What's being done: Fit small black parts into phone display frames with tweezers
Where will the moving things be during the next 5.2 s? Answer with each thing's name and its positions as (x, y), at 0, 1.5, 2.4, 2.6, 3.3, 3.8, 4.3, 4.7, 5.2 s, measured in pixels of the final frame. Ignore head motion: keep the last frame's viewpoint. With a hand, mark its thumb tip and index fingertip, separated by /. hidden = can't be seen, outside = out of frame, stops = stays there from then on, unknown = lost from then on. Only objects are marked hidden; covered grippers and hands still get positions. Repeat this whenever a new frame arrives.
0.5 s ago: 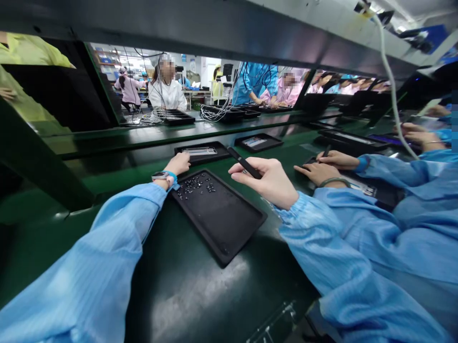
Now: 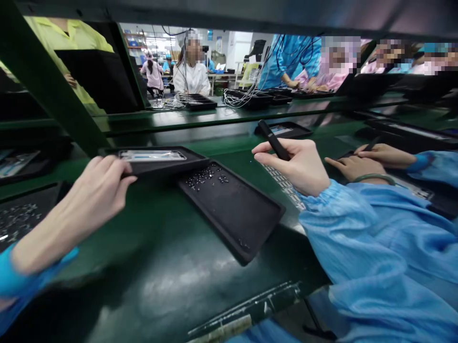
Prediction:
black tweezers: (274, 142) (275, 184) (161, 197) (161, 197) (181, 194) (184, 207) (179, 211) stops
black phone carrier tray: (154, 163) hidden (184, 266) stops
phone display frame with blue strips: (152, 155) hidden (154, 262) (154, 262) (165, 265) (188, 269) stops
right hand: (254, 155)/(252, 154) (265, 191)/(263, 189) (148, 218)/(152, 215) (151, 214)/(150, 212) (177, 208)/(178, 211) (182, 216)/(180, 219) stops

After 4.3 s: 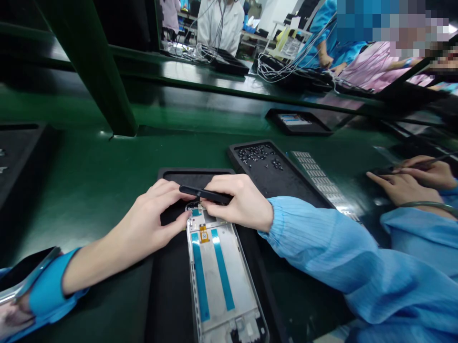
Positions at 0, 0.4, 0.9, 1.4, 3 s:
black tweezers: (205, 194) (204, 194) (204, 195) (198, 200) (225, 171)
left hand: (190, 208)/(196, 199) (190, 209)/(196, 200) (190, 208)/(197, 201) (190, 208)/(194, 207) (182, 210)/(192, 211)
right hand: (206, 201)/(203, 204) (207, 201)/(205, 205) (207, 200)/(207, 206) (206, 204)/(206, 206) (196, 193)/(204, 191)

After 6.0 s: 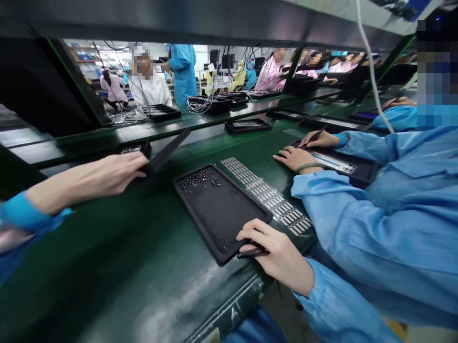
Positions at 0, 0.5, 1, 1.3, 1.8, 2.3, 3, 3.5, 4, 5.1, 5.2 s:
black tweezers: (253, 252) (226, 175) (215, 180) (220, 178) (141, 212) (141, 227) (147, 230) (144, 244) (146, 233) (141, 209) (141, 209)
black phone carrier tray: (189, 167) (182, 202) (166, 279) stops
phone display frame with blue strips: (183, 167) (172, 206) (150, 290) (153, 290) (161, 296) (161, 296) (166, 294) (166, 294) (164, 295) stops
right hand: (247, 241)/(237, 240) (225, 184)/(228, 185) (219, 185)/(221, 181) (222, 182)/(223, 181) (126, 235)/(128, 239) (132, 239)/(138, 241) (145, 236)/(146, 237) (147, 240)/(146, 240) (147, 237)/(145, 239) (118, 232)/(135, 225) (118, 232)/(136, 226)

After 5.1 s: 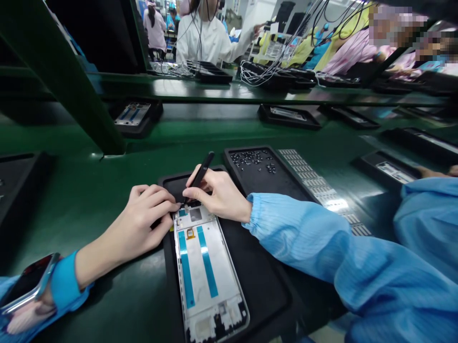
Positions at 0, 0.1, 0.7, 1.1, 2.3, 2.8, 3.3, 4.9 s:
black tweezers: (200, 174) (200, 174) (194, 177) (195, 181) (292, 151) (261, 137) (237, 127) hidden
black phone carrier tray: (223, 257) (223, 257) (223, 257) (223, 257) (186, 113) (180, 110) (177, 113) (162, 113)
phone display frame with blue strips: (205, 267) (206, 267) (205, 265) (206, 267) (182, 112) (176, 106) (171, 108) (157, 108)
black phone carrier tray: (288, 116) (288, 116) (288, 116) (288, 116) (288, 116) (268, 113) (242, 109) (208, 252)
phone display frame with blue strips: (288, 113) (288, 113) (288, 113) (288, 113) (288, 113) (266, 109) (240, 103) (186, 239)
left hand: (170, 209)/(179, 210) (171, 209)/(179, 210) (170, 208)/(179, 209) (171, 208)/(180, 209) (182, 134)/(177, 126) (174, 135)/(170, 126) (174, 121)/(168, 114) (178, 178)/(176, 171)
right hand: (177, 192)/(188, 189) (177, 192)/(188, 190) (179, 193)/(184, 193) (180, 192)/(186, 194) (285, 164)/(288, 169) unknown

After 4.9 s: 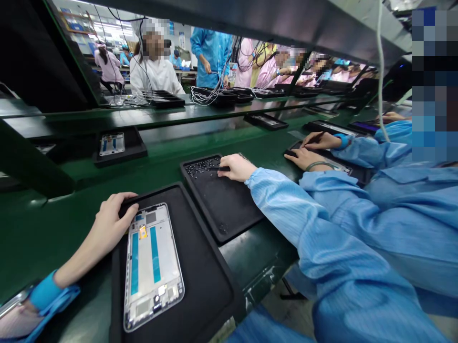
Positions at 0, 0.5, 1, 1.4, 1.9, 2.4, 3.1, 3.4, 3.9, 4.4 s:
black tweezers: hidden (161, 191) (158, 185) (156, 191) (160, 180) (147, 204) (156, 208) (156, 210) (154, 214) (152, 194)
phone display frame with blue strips: (152, 262) (153, 260) (153, 260) (153, 260) (153, 260) (156, 262) (171, 260) stops
left hand: (137, 204)/(137, 198) (141, 204)/(142, 201) (144, 201)/(144, 205) (147, 204)/(150, 201) (138, 195)/(141, 197) (136, 224)/(142, 215) (137, 227)/(145, 218) (138, 227)/(146, 219) (136, 227)/(149, 218) (134, 226)/(149, 221)

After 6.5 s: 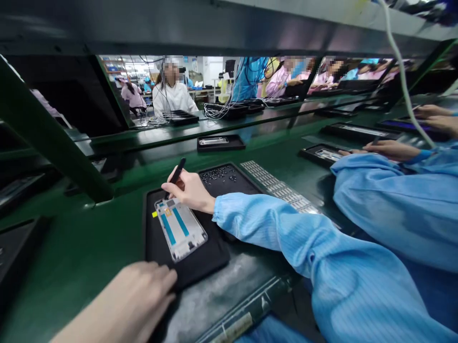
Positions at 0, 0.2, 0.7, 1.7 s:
black tweezers: (176, 175) (186, 139) (209, 135) (189, 226)
black phone carrier tray: (185, 233) (169, 191) (157, 155) (157, 155)
phone display frame with blue strips: (179, 227) (168, 188) (157, 152) (157, 152)
black phone carrier tray: (220, 143) (220, 143) (209, 143) (158, 263)
phone display frame with blue strips: (213, 141) (213, 141) (202, 142) (144, 273)
left hand: (167, 292)/(168, 298) (158, 224)/(155, 227) (159, 175)/(154, 168) unknown
right hand: (159, 187)/(169, 185) (164, 149)/(175, 157) (203, 138)/(207, 136) (206, 209)/(186, 219)

